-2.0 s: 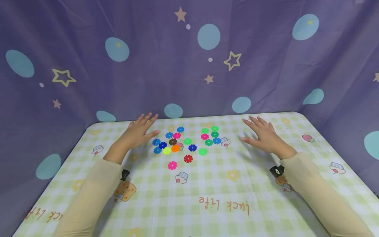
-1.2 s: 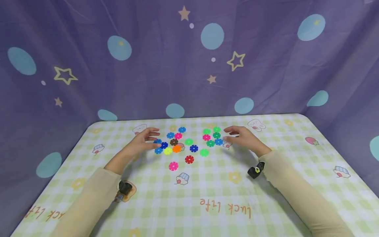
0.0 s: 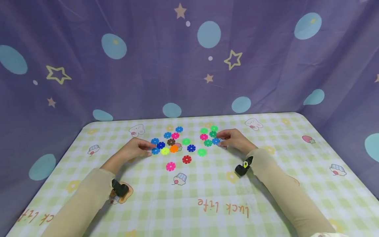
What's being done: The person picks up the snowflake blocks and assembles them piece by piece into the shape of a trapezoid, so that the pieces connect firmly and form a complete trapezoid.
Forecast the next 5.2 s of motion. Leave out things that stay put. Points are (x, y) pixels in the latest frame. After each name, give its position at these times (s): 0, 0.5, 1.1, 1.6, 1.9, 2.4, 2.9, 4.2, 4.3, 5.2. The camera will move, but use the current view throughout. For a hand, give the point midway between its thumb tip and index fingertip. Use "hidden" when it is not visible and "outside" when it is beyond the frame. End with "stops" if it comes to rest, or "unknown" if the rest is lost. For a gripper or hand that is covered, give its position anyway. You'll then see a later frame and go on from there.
light blue snowflake block: (156, 151) (157, 151) (155, 154) (155, 154) (155, 154) (154, 150) (184, 143) (199, 145) stops
light blue snowflake block: (216, 141) (217, 141) (218, 141) (217, 141) (218, 141) (218, 139) (213, 135) (208, 142) (209, 143) (207, 146)
left hand: (147, 150) (149, 151) (149, 153) (149, 153) (150, 153) (149, 149) (177, 143) (196, 146) (197, 146) (191, 146)
right hand: (211, 140) (209, 141) (210, 142) (210, 141) (211, 139) (213, 138) (209, 137) (204, 146) stops

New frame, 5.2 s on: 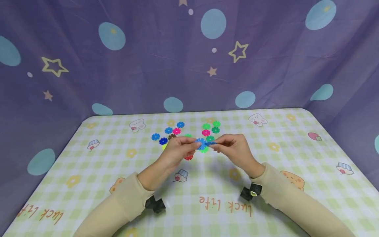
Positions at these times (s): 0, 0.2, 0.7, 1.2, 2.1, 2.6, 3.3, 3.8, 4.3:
light blue snowflake block: (201, 144) (201, 148) (201, 150) (204, 150) (207, 149) (210, 145) stops
light blue snowflake block: (210, 144) (210, 147) (211, 149) (213, 150) (216, 148) (220, 145) stops
pink snowflake block: (172, 163) (172, 163) (172, 163) (172, 163) (168, 160) (180, 144) (200, 141) (203, 143) (203, 143)
left hand: (194, 144) (194, 148) (193, 148) (185, 150) (165, 163) (176, 147) (196, 143) (198, 145) (199, 144)
right hand: (206, 146) (205, 150) (201, 150) (195, 151) (200, 150) (203, 147) stops

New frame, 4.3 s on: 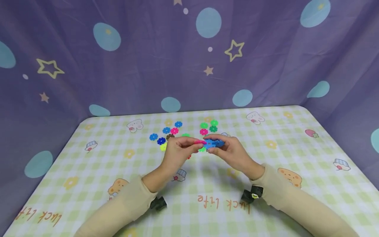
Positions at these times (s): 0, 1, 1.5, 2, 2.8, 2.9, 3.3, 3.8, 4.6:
light blue snowflake block: (208, 144) (213, 142) (214, 144) (214, 145) (215, 144) (215, 144) (215, 144) (215, 144) (218, 142)
light blue snowflake block: (219, 143) (222, 143) (223, 144) (223, 145) (224, 145) (224, 144) (224, 144) (224, 145) (227, 143)
pink snowflake block: (201, 142) (204, 143) (204, 144) (204, 145) (205, 144) (205, 143) (205, 143) (206, 144) (209, 144)
red snowflake block: (189, 157) (189, 157) (186, 155) (185, 158) (192, 145) (193, 144) (194, 143) (196, 144) (201, 143)
left hand: (196, 144) (181, 154) (181, 155) (181, 157) (187, 144) (187, 143) (188, 142) (190, 143) (194, 143)

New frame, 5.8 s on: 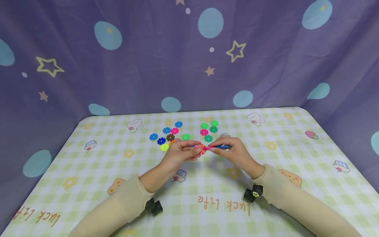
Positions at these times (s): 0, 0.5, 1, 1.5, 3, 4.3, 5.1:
yellow snowflake block: (164, 147) (164, 147) (164, 147) (165, 147) (186, 146) (194, 145) (196, 144)
left hand: (194, 146) (173, 143) (161, 143) (161, 147) (182, 145) (188, 145) (190, 146)

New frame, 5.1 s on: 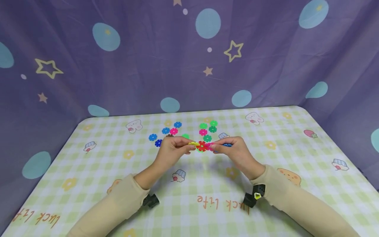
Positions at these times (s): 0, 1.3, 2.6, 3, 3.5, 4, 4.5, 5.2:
light blue snowflake block: (227, 145) (222, 165) (220, 167) (224, 164) (226, 161) (225, 162) (225, 162) (221, 165)
pink snowflake block: (210, 146) (208, 155) (209, 155) (210, 154) stops
yellow snowflake block: (194, 144) (198, 147) (196, 144) (197, 143) (200, 138) stops
light blue snowflake block: (153, 138) (153, 138) (151, 138) (151, 139) (168, 136) (190, 138) stops
left hand: (188, 146) (176, 145) (145, 137) (144, 137) (159, 134) (181, 138) (184, 139) (185, 139)
right hand: (205, 146) (196, 149) (199, 148) (199, 147) (201, 143) (201, 144) (200, 143) (200, 138)

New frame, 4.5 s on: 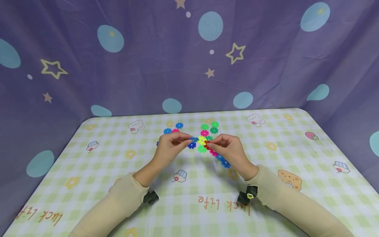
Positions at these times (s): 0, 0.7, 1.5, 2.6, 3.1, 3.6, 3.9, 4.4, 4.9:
light blue snowflake block: (220, 157) (218, 160) (222, 169) (214, 176) (214, 176) (216, 178) (216, 178) (213, 174) (216, 164)
light blue snowflake block: (226, 163) (222, 166) (225, 175) (215, 182) (215, 183) (216, 185) (216, 186) (212, 180) (216, 167)
pink snowflake block: (213, 151) (212, 152) (217, 161) (212, 168) (213, 169) (215, 170) (216, 171) (214, 167) (216, 160)
red snowflake block: (207, 145) (208, 146) (213, 155) (211, 161) (211, 161) (214, 162) (215, 163) (213, 161) hidden
yellow snowflake block: (202, 140) (203, 140) (207, 149) (208, 155) (208, 155) (212, 153) (215, 153) (216, 152) (217, 149)
light blue snowflake block: (194, 140) (194, 140) (200, 148) (202, 150) (202, 150) (205, 151) (207, 150) (208, 148) (209, 146)
dark blue snowflake block: (158, 144) (158, 144) (158, 144) (158, 144) (158, 144) (161, 143) (160, 144) (158, 145) (172, 138)
left hand: (185, 140) (186, 140) (190, 150) (180, 142) (154, 140) (155, 142) (155, 143) (152, 143) (166, 139)
right hand: (201, 145) (202, 139) (203, 147) (203, 151) (203, 152) (201, 152) (201, 153) (202, 151) (201, 147)

